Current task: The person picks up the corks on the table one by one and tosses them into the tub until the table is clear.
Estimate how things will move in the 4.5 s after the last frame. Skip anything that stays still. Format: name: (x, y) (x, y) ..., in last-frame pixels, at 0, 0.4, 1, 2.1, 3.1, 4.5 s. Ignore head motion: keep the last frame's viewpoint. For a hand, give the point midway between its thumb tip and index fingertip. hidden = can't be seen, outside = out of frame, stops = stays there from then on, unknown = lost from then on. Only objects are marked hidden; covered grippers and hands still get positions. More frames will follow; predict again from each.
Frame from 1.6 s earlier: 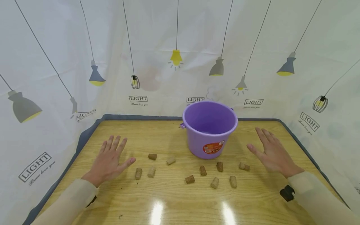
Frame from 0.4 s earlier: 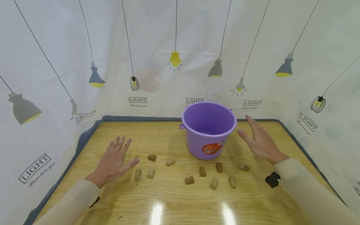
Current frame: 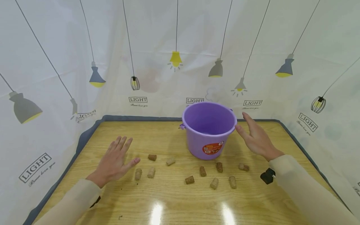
left hand: (138, 147) (139, 147) (143, 149) (152, 149) (156, 150) (156, 156)
right hand: (237, 118) (233, 116) stops

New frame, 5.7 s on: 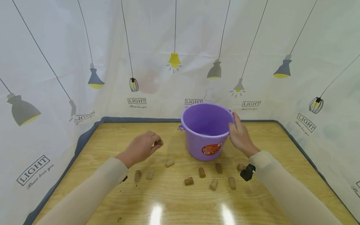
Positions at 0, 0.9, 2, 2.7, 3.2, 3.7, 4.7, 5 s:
dark brown cork: (159, 143) (169, 131) (184, 121) (199, 122) (201, 129) hidden hidden hidden
left hand: (162, 145) (172, 133) (186, 124) (199, 123) (202, 122) (199, 120) (182, 123) (175, 125)

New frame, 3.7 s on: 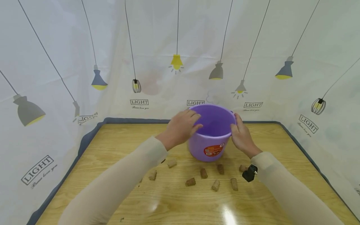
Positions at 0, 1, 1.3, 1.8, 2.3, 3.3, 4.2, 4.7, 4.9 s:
left hand: (201, 121) (184, 124) (178, 126) (170, 130) (165, 136) (152, 153) (145, 168) (142, 174) (140, 176)

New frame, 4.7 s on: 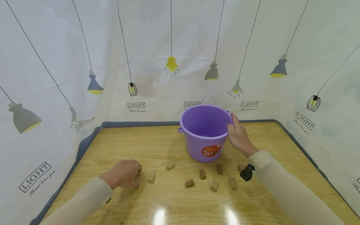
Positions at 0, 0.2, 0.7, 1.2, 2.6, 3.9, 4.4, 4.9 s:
tan cork: (138, 178) (138, 178) (139, 175) (143, 170) (157, 153) (172, 139) (177, 134) (184, 129)
left hand: (140, 177) (139, 179) (140, 174) (144, 170) (159, 157) (173, 143) (178, 137) (184, 133)

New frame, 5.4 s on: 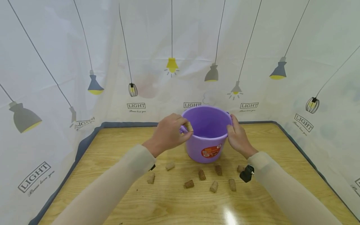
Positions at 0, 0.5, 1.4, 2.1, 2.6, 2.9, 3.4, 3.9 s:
tan cork: (190, 127) (195, 125) (202, 123) hidden hidden hidden hidden hidden
left hand: (190, 131) (195, 129) (203, 127) (202, 123) (197, 123) (193, 124) (190, 127) (184, 129)

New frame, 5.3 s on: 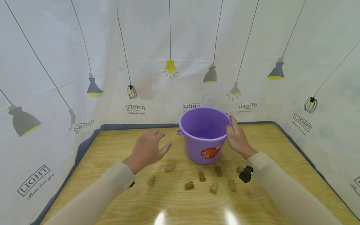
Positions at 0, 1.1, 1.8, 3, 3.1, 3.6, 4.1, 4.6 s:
pale beige cork: (151, 180) (151, 180) (151, 180) (151, 180) (151, 180) (152, 177) (154, 175) (159, 170)
left hand: (169, 139) (160, 153) (158, 161) (155, 176) (155, 177) (154, 177) (157, 174) (162, 169)

